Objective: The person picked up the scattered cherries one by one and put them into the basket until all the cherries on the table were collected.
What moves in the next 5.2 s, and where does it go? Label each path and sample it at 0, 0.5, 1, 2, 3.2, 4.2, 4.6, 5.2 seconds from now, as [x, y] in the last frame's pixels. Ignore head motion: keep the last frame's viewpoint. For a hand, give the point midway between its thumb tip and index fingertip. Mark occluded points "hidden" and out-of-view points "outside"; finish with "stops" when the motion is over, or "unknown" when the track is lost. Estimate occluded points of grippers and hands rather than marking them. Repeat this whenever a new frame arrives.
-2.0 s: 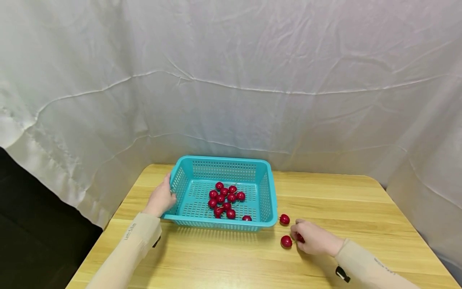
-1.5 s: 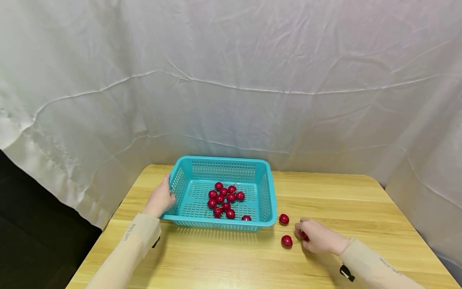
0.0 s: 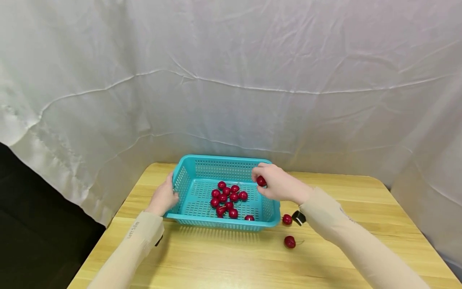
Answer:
red cherry: [261, 181] [243, 179] [236, 190] hidden [259, 207] stops
right hand: [258, 186] [239, 184] [237, 194] [240, 199] [257, 187] [299, 214] [296, 229] [288, 245]

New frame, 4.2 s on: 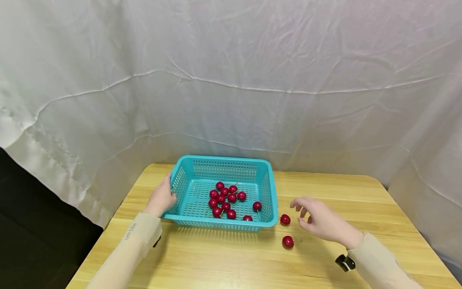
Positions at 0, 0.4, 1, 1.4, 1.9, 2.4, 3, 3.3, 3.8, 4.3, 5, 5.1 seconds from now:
red cherry: [288, 242] [288, 242] [288, 242] [289, 243] [295, 245] [300, 247] [301, 247] [302, 245] [303, 236] [304, 222] [292, 196] [288, 193]
right hand: [297, 214] [294, 229] [285, 245] [287, 252] [295, 253] [302, 252] [304, 249] [305, 248] [305, 240] [306, 224] [292, 200] [288, 197]

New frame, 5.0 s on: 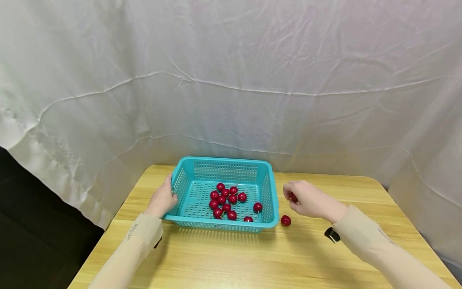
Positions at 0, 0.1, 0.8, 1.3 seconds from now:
red cherry: [293, 197] [289, 194] [262, 177] [243, 175]
right hand: [292, 201] [288, 197] [261, 181] [242, 179]

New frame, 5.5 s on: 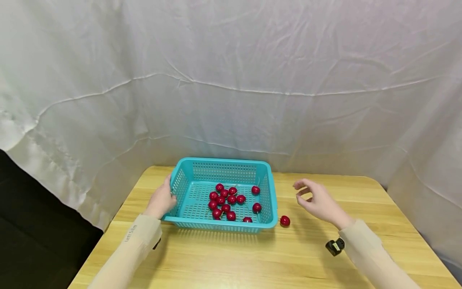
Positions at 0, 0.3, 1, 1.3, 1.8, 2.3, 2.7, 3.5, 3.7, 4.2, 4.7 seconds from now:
red cherry: [285, 221] [285, 221] [285, 221] [285, 221] [289, 223] [296, 227] [302, 225] [295, 192] [281, 185] [245, 173] [233, 187]
right hand: [296, 193] [295, 203] [287, 219] [285, 223] [285, 228] [293, 231] [299, 229] [287, 197] [273, 188] [239, 176] [231, 193]

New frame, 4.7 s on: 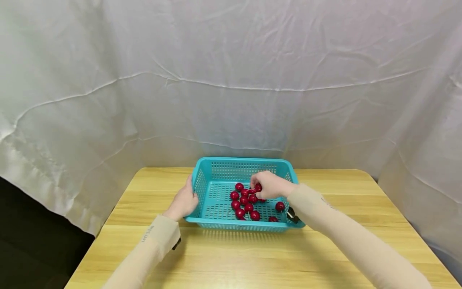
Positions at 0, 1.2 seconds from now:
red cherry: [258, 187] [264, 205]

